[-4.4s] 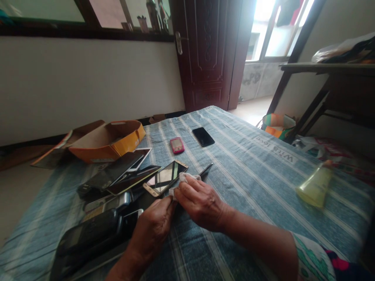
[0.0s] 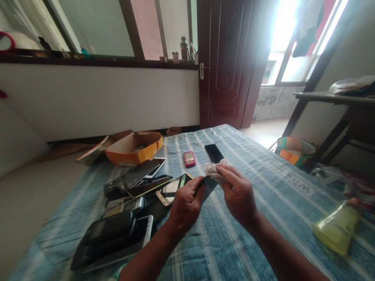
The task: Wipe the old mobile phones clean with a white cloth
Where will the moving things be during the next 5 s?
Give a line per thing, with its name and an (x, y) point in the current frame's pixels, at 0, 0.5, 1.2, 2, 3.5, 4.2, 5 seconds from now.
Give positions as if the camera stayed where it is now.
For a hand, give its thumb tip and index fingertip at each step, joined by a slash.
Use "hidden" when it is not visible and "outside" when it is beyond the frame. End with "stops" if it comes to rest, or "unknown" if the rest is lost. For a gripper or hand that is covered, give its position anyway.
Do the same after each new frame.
black smartphone: (208, 187) (190, 203) (192, 200) (192, 199) (187, 197) (189, 195) (193, 213)
white cloth: (214, 171) (194, 184) (195, 179) (198, 177) (200, 194) (198, 196) (196, 199)
left hand: (206, 185)/(210, 181) (187, 203)/(193, 194) (187, 202)/(192, 191) (186, 200)/(189, 189) (180, 198)/(181, 190) (180, 202)/(181, 192) (188, 223)/(194, 216)
right hand: (223, 178)/(212, 170) (203, 189)/(192, 182) (205, 185)/(194, 177) (206, 183)/(193, 174) (200, 198)/(189, 195) (205, 191)/(192, 185) (201, 205)/(194, 196)

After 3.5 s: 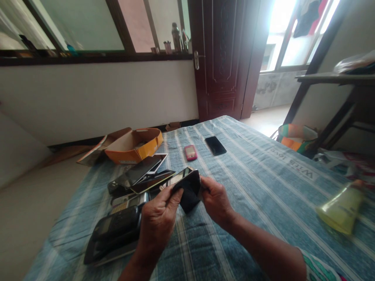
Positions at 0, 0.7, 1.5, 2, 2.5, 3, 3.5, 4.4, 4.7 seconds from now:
black smartphone: (190, 190) (191, 188) (197, 204) (200, 201) (203, 205) (205, 205) (216, 186) (216, 184) (208, 199)
white cloth: (202, 186) (201, 188) (198, 191) (201, 189) (207, 193) (217, 189) (206, 199) (208, 198) (223, 181)
left hand: (182, 191)/(183, 183) (183, 195)/(184, 186) (192, 214)/(198, 207) (195, 209)/(198, 203) (199, 216)/(201, 212) (201, 216)/(204, 216) (199, 215)/(203, 220) (199, 213)/(203, 214) (201, 215)/(204, 216)
right hand: (203, 189)/(192, 187) (207, 183)/(193, 178) (205, 196)/(197, 188) (206, 194)/(199, 189) (215, 205)/(204, 197) (229, 190)/(216, 187) (220, 211)/(203, 207) (223, 211)/(207, 207) (235, 187)/(222, 184)

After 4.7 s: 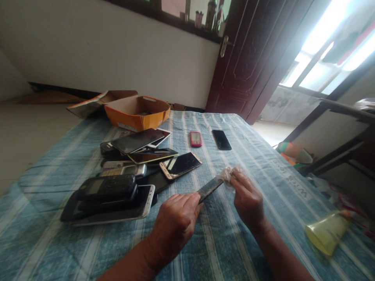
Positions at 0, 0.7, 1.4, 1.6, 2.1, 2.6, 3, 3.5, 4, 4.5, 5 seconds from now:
black smartphone: (210, 188) (209, 191) (197, 185) (212, 170) (195, 182) (195, 182) (194, 189) (202, 185) (203, 184) (203, 194) (222, 179)
white cloth: (227, 175) (229, 182) (205, 171) (197, 170) (203, 164) (204, 162) (202, 166) (211, 166) (215, 166) (213, 180) (211, 191)
left hand: (200, 202)/(201, 204) (198, 212)/(207, 206) (192, 186)/(195, 185) (189, 183)/(192, 182) (187, 182)/(188, 181) (187, 182)/(187, 182) (189, 184)/(189, 181) (194, 190)/(195, 186) (195, 192)/(196, 187) (200, 201)/(198, 191) (203, 208)/(199, 186)
right hand: (238, 184)/(226, 178) (240, 194)/(227, 186) (211, 185)/(201, 177) (198, 187)/(191, 178) (206, 174)/(198, 167) (210, 167)/(204, 160) (205, 177)/(196, 170) (211, 172)/(204, 175) (223, 168)/(212, 170) (215, 186)/(206, 192) (215, 202)/(205, 201)

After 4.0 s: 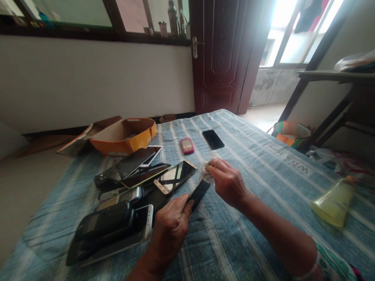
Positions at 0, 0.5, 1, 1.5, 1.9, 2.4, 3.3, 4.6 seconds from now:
black smartphone: (199, 192) (201, 202) (215, 182) (210, 198) (206, 201) (193, 196) (194, 195) (198, 186)
white cloth: (207, 170) (207, 186) (207, 197) (222, 178) (217, 186) (196, 172) (198, 169) (210, 160)
left hand: (191, 202)/(193, 197) (199, 210)/(196, 200) (203, 216)/(194, 195) (208, 219)/(209, 209) (203, 216)/(203, 208) (185, 200)/(187, 195) (184, 198)/(184, 202) (185, 197)/(185, 199)
right hand: (213, 171)/(205, 175) (209, 191)/(203, 199) (213, 207)/(204, 208) (236, 180)/(223, 179) (229, 198)/(214, 197) (204, 180)/(193, 179) (204, 176)/(195, 174) (214, 163)/(208, 160)

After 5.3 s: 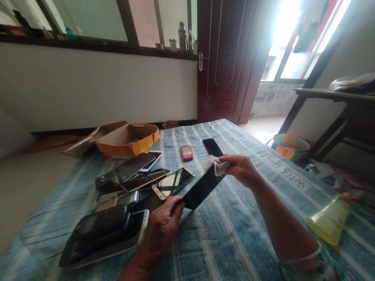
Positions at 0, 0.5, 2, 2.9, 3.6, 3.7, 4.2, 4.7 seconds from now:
black smartphone: (202, 187) (199, 190) (197, 186) (193, 189) (190, 185) (189, 183) (193, 188) (198, 204)
white cloth: (216, 165) (203, 172) (192, 170) (190, 168) (194, 156) (200, 156) (198, 156) (189, 167)
left hand: (182, 204)/(184, 202) (191, 198)/(196, 191) (191, 185)/(193, 185) (188, 187)/(191, 186) (185, 186)/(188, 184) (185, 185)/(186, 182) (190, 186)/(191, 183) (194, 189)/(192, 191)
right hand: (218, 171)/(214, 165) (213, 175)/(201, 175) (199, 168)/(191, 170) (197, 171)/(189, 167) (198, 171)/(188, 163) (201, 168)/(192, 160) (200, 168)/(192, 161) (193, 178)/(188, 173)

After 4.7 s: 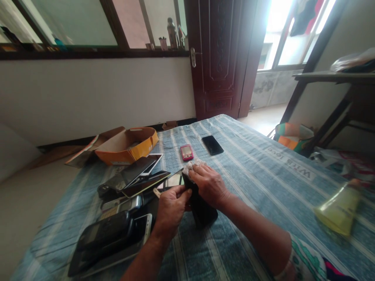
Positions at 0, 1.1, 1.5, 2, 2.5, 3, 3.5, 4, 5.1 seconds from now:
black smartphone: (200, 205) (196, 188) (202, 188) (205, 194) (204, 200) (222, 195) (207, 203) (205, 201) (202, 197)
white cloth: (189, 168) (208, 175) (204, 168) (196, 184) (190, 189) (188, 191) (207, 192) (201, 192) (200, 187)
left hand: (195, 190)/(193, 192) (192, 186)/(191, 184) (191, 186)/(187, 178) (189, 195)/(191, 187) (191, 203)/(193, 199) (192, 204)/(193, 203) (195, 203)/(195, 198) (195, 203)/(195, 197) (190, 200)/(191, 193)
right hand: (193, 178)/(188, 174) (202, 177)/(200, 176) (203, 175)/(203, 179) (209, 183)/(204, 190) (201, 195)/(194, 194) (192, 193)/(191, 195) (213, 186)/(216, 194) (202, 190)/(205, 196) (206, 181)/(204, 186)

